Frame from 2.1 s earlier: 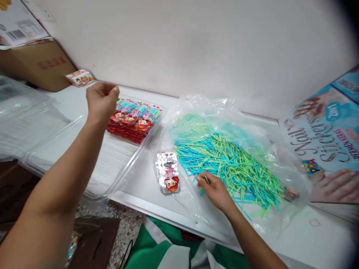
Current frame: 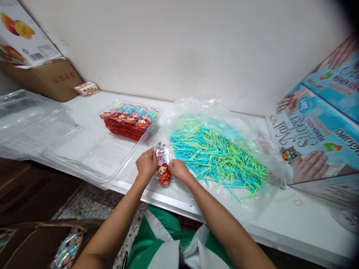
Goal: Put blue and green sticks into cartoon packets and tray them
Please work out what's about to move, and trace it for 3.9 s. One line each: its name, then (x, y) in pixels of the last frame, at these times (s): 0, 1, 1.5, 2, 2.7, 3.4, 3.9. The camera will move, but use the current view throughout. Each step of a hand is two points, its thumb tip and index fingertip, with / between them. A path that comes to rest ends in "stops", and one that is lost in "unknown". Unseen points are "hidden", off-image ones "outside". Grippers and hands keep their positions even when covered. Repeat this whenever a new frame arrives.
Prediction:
cartoon girl packet: (163, 166) (188, 194) (187, 206) (191, 206) (197, 205) stops
left hand: (157, 152)/(156, 148) (193, 177)/(192, 177) (200, 197)/(199, 198) unknown
right hand: (170, 164)/(171, 168) (228, 187)/(225, 185) (225, 180)/(226, 181) (203, 175)/(199, 173) (216, 161)/(215, 161) (192, 179)/(193, 176) (204, 179)/(201, 177)

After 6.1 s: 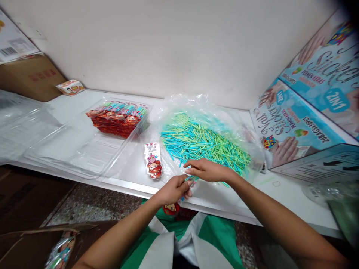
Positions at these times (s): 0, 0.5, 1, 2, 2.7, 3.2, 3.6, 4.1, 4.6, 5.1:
cartoon girl packet: (176, 200) (181, 198) (183, 199) (184, 202) (184, 202) (183, 202) (183, 202) (183, 199) (182, 190) (179, 187)
bunch of blue and green sticks: (191, 179) (185, 168) (185, 167) (188, 172) (188, 172) (188, 173) (188, 173) (185, 171) (185, 169) (181, 176)
left hand: (193, 182)/(192, 190) (190, 175)/(191, 176) (190, 173)/(191, 175) (191, 175)/(193, 178) (191, 176)/(192, 178) (191, 177)/(192, 179) (192, 176)/(192, 179) (189, 174)/(191, 175) (189, 185)/(189, 173) (186, 185)/(188, 181)
right hand: (188, 174)/(183, 169) (190, 161)/(188, 165) (191, 166)/(188, 166) (192, 167)/(190, 167) (190, 166)/(188, 166) (192, 167)/(189, 168) (193, 168)/(189, 162) (191, 168)/(190, 166) (193, 166)/(192, 168) (192, 174)/(182, 166)

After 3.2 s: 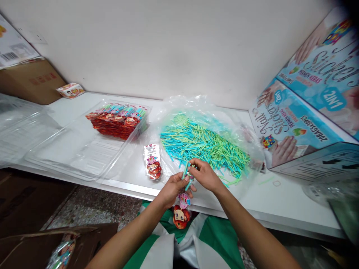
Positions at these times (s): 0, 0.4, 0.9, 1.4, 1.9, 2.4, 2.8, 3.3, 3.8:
cartoon girl packet: (183, 203) (183, 203) (182, 201) (181, 191) (178, 188) (181, 184) (180, 184) (179, 183) (166, 173)
bunch of blue and green sticks: (187, 174) (187, 174) (185, 172) (184, 169) (180, 177) (183, 173) (182, 172) (181, 171) (169, 160)
left hand: (190, 177)/(191, 179) (191, 177)/(191, 179) (188, 175)/(191, 175) (189, 186)/(188, 174) (185, 186)/(187, 181) (186, 189)/(189, 182) (185, 185)/(188, 184) (184, 184)/(186, 184) (172, 174)/(175, 176)
right hand: (191, 168)/(188, 168) (192, 168)/(188, 162) (190, 168)/(189, 167) (192, 167)/(192, 169) (191, 174)/(181, 167) (191, 168)/(182, 159) (191, 169)/(184, 158) (185, 162)/(181, 161) (170, 149)/(168, 148)

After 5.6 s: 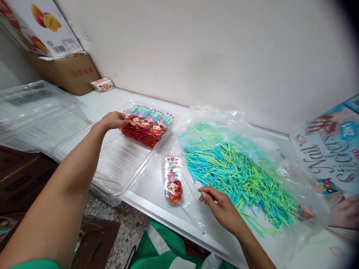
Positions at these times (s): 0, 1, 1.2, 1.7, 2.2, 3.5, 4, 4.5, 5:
cartoon girl packet: (173, 181) (173, 181) (173, 180) (185, 196) (204, 233) (206, 219) (204, 210) (211, 211) (215, 209)
bunch of blue and green sticks: hidden hidden hidden hidden hidden (254, 186) (230, 200) (230, 207) (231, 215)
left hand: (127, 123)/(125, 123) (179, 174)/(170, 169) (173, 172)/(165, 171) (188, 186)/(187, 187) (217, 217)/(215, 215) (210, 197)/(212, 195) (206, 190)/(209, 190) (222, 201)/(222, 197) (227, 198)/(228, 197)
right hand: (204, 195)/(198, 192) (199, 200)/(196, 201) (214, 212)/(210, 212) (215, 217)/(210, 206) (245, 225)/(243, 218) (250, 191)/(249, 193) (228, 203)/(224, 197) unknown

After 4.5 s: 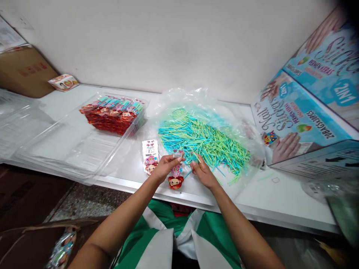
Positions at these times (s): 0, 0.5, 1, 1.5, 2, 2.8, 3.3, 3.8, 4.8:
cartoon girl packet: (177, 171) (180, 169) (174, 165) (174, 169) (180, 175) (178, 183) (183, 165) (182, 179) (180, 190)
bunch of blue and green sticks: (194, 166) (192, 170) (193, 168) (189, 170) (191, 173) (193, 165) (190, 168) (192, 163) (192, 166)
left hand: (182, 160)/(185, 158) (186, 158)/(189, 158) (178, 155)/(182, 154) (178, 160)/(182, 160) (186, 166)/(190, 167) (189, 171)/(190, 171) (187, 162)/(189, 163) (190, 171)/(193, 169) (189, 174)/(188, 175)

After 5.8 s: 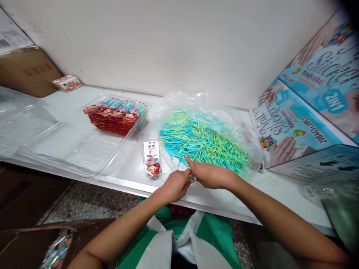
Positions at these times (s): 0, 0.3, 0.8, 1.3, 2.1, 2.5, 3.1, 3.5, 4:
cartoon girl packet: (190, 179) (182, 199) (184, 193) (187, 191) (188, 193) (187, 196) (185, 195) stops
bunch of blue and green sticks: (192, 176) (190, 176) (185, 169) (191, 171) (193, 177) stops
left hand: (193, 181)/(192, 179) (198, 180)/(199, 184) (193, 174)/(195, 173) (194, 183)/(197, 184) (195, 195)/(197, 195) (195, 180)/(195, 181) stops
right hand: (199, 180)/(185, 160) (186, 164)/(179, 159) (194, 165)/(192, 168) (197, 157)/(191, 157) (193, 162)/(189, 164) (193, 161)/(188, 161) (196, 168)/(194, 168) stops

